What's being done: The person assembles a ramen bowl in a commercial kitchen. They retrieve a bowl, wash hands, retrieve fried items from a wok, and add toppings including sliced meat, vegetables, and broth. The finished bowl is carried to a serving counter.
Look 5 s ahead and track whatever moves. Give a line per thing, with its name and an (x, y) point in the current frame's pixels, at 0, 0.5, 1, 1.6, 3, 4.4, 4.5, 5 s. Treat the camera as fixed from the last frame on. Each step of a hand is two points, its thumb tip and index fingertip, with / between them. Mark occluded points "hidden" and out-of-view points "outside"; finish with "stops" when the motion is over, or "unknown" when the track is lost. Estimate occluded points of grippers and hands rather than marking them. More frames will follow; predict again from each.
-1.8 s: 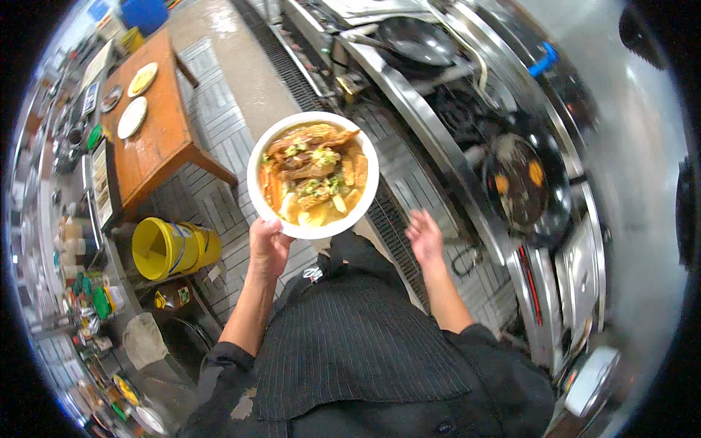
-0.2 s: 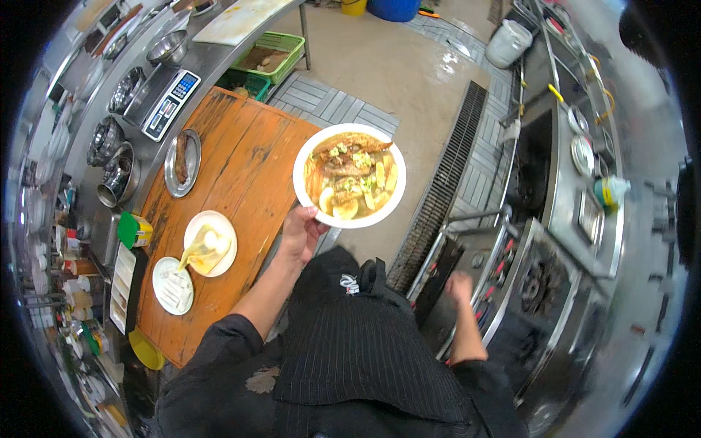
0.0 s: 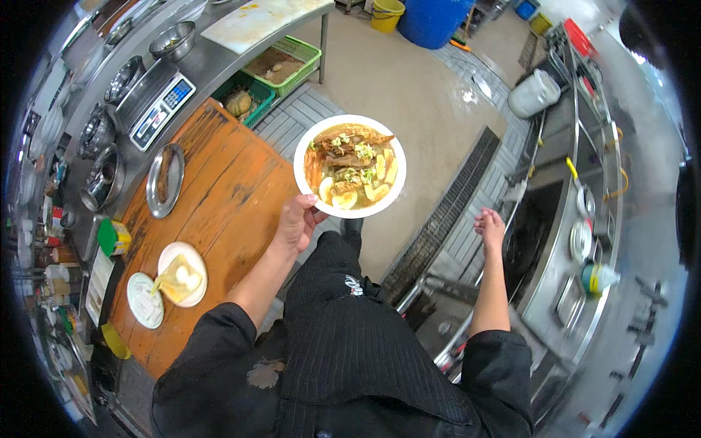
white bowl of ramen: (349, 166) (368, 54) (351, 4) outside outside (127, 2) (126, 2) hidden
left hand: (311, 196)/(322, 188) (356, 49)/(359, 50) outside outside outside (116, 4)/(118, 5) (113, 11)/(115, 12) (155, 51)/(156, 51)
right hand: (483, 216)/(479, 216) (461, 214)/(463, 220) (440, 10)/(439, 13) (398, 14)/(400, 17) outside outside outside (112, 14)/(109, 14)

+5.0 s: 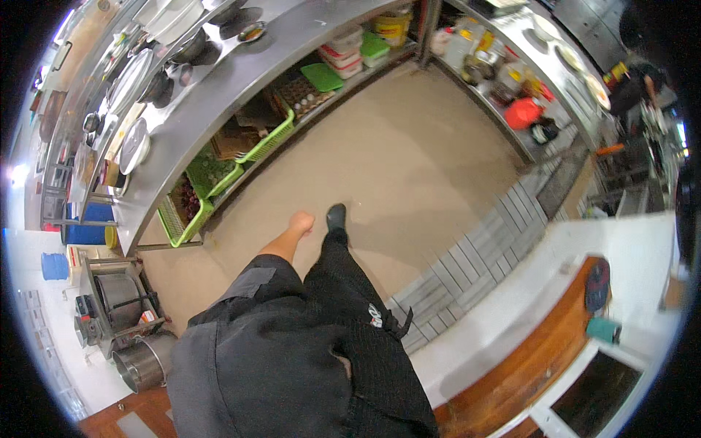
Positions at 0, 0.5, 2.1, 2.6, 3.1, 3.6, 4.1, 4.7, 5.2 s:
wooden paddle serving board: hidden hidden (199, 246) (198, 194) (215, 139) hidden hidden (214, 98) (214, 98)
left hand: (312, 218)/(312, 221) (282, 136)/(277, 135) (204, 275)/(220, 271) (185, 219)/(204, 217) (222, 162)/(228, 166) outside outside outside outside
right hand: (497, 428)/(507, 432) (432, 348)/(430, 346) (209, 154)/(200, 142) (227, 128)/(224, 111) (451, 104)/(457, 106) (474, 148)/(479, 153) (440, 211)/(437, 212) (489, 144)/(486, 148) (498, 162)/(496, 168)

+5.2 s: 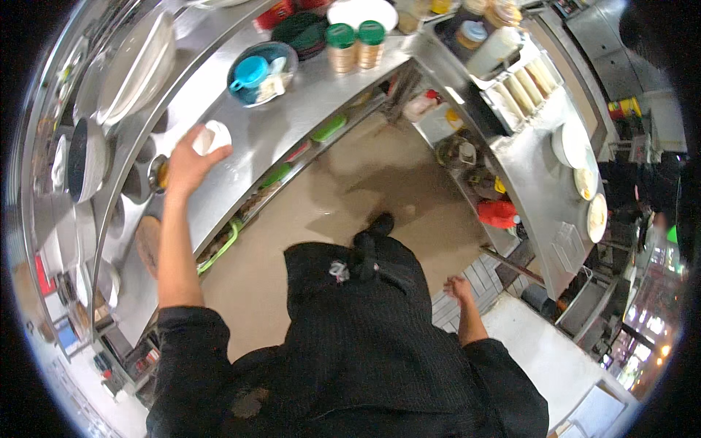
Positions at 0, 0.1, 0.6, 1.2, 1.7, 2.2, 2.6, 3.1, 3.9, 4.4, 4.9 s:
small white sauce cup: (204, 140) (201, 168) (174, 219) (195, 211) stops
slightly larger white sauce cup: (217, 136) (210, 163) (207, 189) stops
translucent plastic sauce jug: (419, 106) (419, 106) (419, 106) (433, 121) (284, 276) (228, 288) (196, 274) (173, 235) (165, 215) stops
red jug cap: (433, 94) (433, 94) (433, 94) (445, 106) (285, 261) (222, 292) (191, 264) (209, 251) (245, 277) stops
left hand: (229, 148)/(204, 126) (221, 173)/(198, 159) (185, 214)/(167, 222) (273, 249)/(254, 246) (319, 275)/(283, 253) (242, 302)/(203, 276) (209, 292)/(171, 262) (183, 249)/(160, 217) (177, 227)/(163, 192) (176, 224)/(165, 187) (175, 221)/(167, 185)
right hand: (449, 277)/(447, 279) (440, 288)/(438, 290) (442, 131)/(439, 130) (451, 114)/(450, 113) (312, 257)/(309, 246) (234, 270)/(243, 256) (219, 254)/(210, 238) (261, 230)/(261, 212) (288, 259)/(293, 243) stops

